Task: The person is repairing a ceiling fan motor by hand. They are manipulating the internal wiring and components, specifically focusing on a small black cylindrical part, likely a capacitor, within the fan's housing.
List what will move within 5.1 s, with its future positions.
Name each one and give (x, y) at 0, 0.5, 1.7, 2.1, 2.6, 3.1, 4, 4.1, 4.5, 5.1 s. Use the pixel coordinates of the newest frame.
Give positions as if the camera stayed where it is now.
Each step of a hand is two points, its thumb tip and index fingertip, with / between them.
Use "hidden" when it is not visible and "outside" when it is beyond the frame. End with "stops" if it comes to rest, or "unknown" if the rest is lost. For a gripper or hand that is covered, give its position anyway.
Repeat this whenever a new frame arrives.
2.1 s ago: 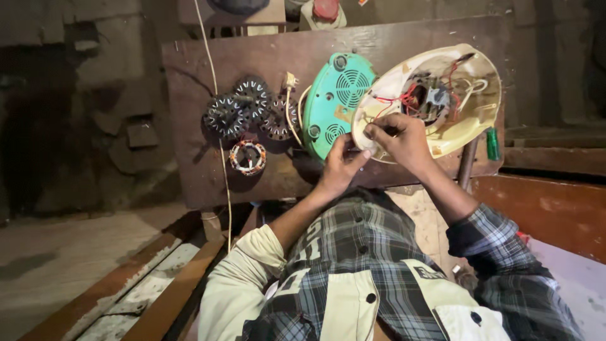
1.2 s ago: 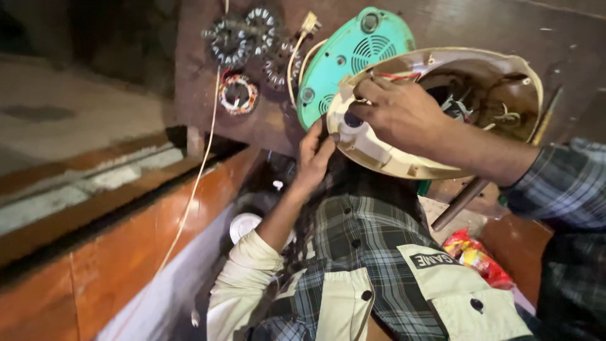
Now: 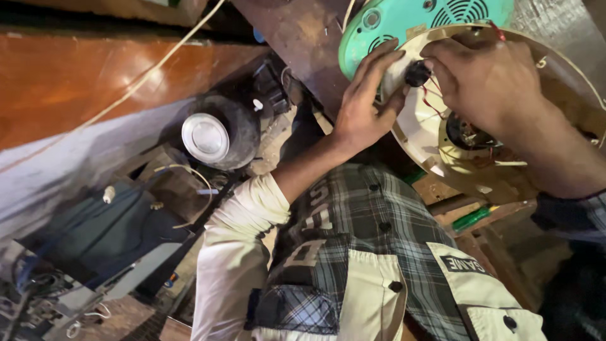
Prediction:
cream plastic motor housing with wiring: (494, 112) (490, 107) (496, 104) (497, 102) (497, 98) (499, 99) (487, 97) (489, 93) (484, 96) (478, 98)
left hand: (402, 92)/(397, 48) (409, 96)/(395, 45) (414, 94)/(395, 44) (415, 94)/(396, 45) (421, 91)/(401, 43) (421, 93)/(403, 43) (423, 78)/(403, 32) (427, 73)/(409, 26) (425, 75)/(405, 23) (428, 96)/(404, 44)
right hand: (435, 63)/(434, 53) (432, 58)/(437, 57) (452, 68)/(451, 68) (450, 73)/(445, 59) (448, 57)/(446, 48) (465, 65)/(467, 63) (442, 55)/(450, 52) (451, 54)/(460, 50) (455, 50)/(445, 42) (445, 66)/(447, 65)

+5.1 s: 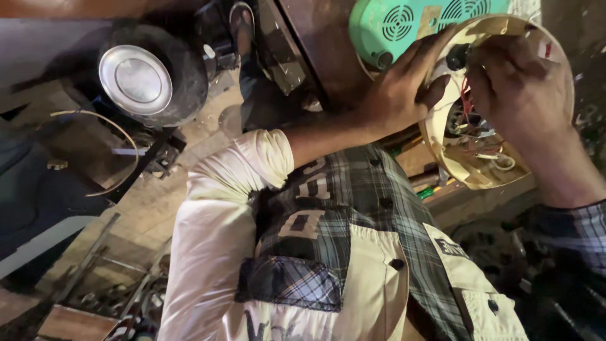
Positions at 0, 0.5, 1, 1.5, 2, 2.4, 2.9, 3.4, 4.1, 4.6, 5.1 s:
cream plastic motor housing with wiring: (496, 99) (487, 98) (483, 98) (480, 99) (476, 101) (469, 105) (461, 107) (454, 111) (442, 117) (434, 120) (436, 119)
left hand: (439, 88)/(447, 30) (428, 84)/(427, 29) (422, 91)/(416, 38) (416, 98)/(418, 30) (408, 87)/(414, 33) (399, 87)/(405, 34) (399, 65)/(411, 38) (396, 64)/(407, 45) (382, 62)/(382, 60) (375, 67)/(369, 62) (373, 62)/(369, 57)
right hand: (476, 63)/(478, 62) (471, 60)/(469, 54) (460, 52)/(467, 56) (437, 67)/(444, 58) (444, 67)/(451, 67) (440, 72)/(444, 67) (437, 73)/(438, 68) (432, 75)/(431, 70) (417, 80)/(417, 77) (409, 79)/(413, 78) (409, 79)/(411, 77)

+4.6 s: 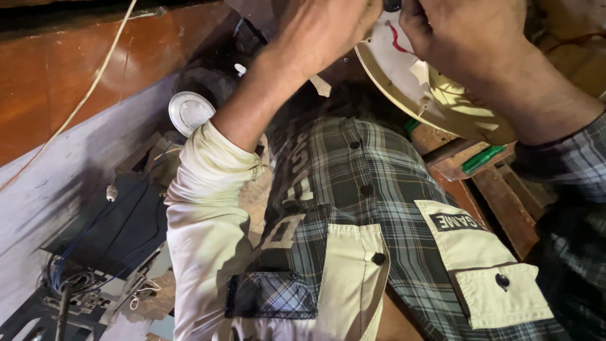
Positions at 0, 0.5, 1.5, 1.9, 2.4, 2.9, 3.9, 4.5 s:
cream plastic motor housing with wiring: (483, 43) (484, 41) (488, 33) (488, 31) (478, 41) (480, 32) (477, 40) (479, 44)
left hand: (377, 6)/(368, 4) (371, 1)/outside outside outside (376, 8)/outside (366, 3)/outside (366, 13)/outside (368, 13)/outside
right hand: (417, 4)/(422, 1) (415, 5)/(415, 1) (429, 6)/(429, 4) (406, 12)/(410, 9) (415, 23)/outside (394, 29)/(401, 19) (407, 16)/(411, 5) (411, 8)/outside

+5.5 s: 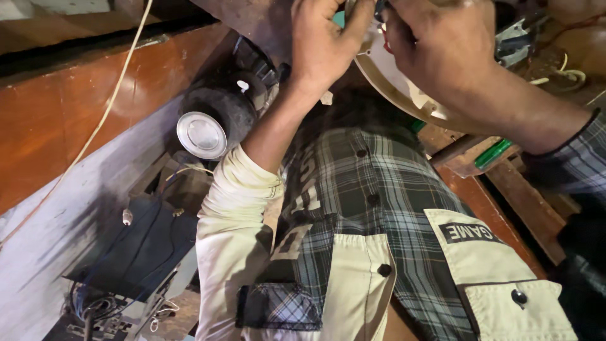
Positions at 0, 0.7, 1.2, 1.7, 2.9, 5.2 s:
cream plastic motor housing with wiring: (478, 43) (471, 39) (459, 40) (470, 41) (472, 45) (473, 52)
left hand: outside/(353, 10) outside/(363, 2) unknown
right hand: (396, 18)/(391, 10) (402, 17)/(395, 10) (422, 4)/(425, 8) (416, 5)/(415, 7) (414, 14)/(410, 14) (420, 2)/(427, 19)

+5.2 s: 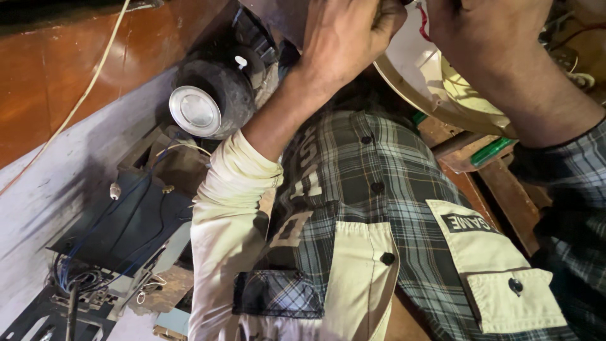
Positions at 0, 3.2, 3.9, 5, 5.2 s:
cream plastic motor housing with wiring: (490, 43) (487, 51) (487, 29) outside outside
right hand: outside/(448, 4) (436, 17)/(433, 18) (396, 38)/(415, 8) outside outside

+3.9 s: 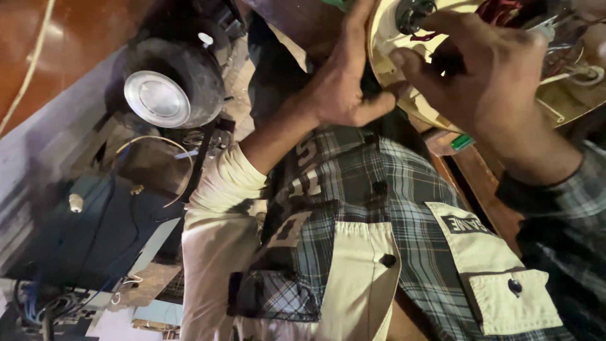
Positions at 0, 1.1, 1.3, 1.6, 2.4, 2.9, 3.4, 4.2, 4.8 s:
cream plastic motor housing with wiring: (488, 47) outside outside outside outside outside outside (539, 25) (538, 51)
left hand: (393, 89)/outside (412, 82)/outside (418, 81)/outside (418, 80)/outside (409, 102)/outside (413, 86)/outside (422, 45)/outside (412, 25)/(418, 6) (426, 20)/outside
right hand: (405, 56)/(427, 28) outside outside (460, 8)/outside (441, 12)/(444, 9) (457, 0)/(451, 6) (455, 18)/outside (451, 24)/outside (475, 47)/(476, 34)

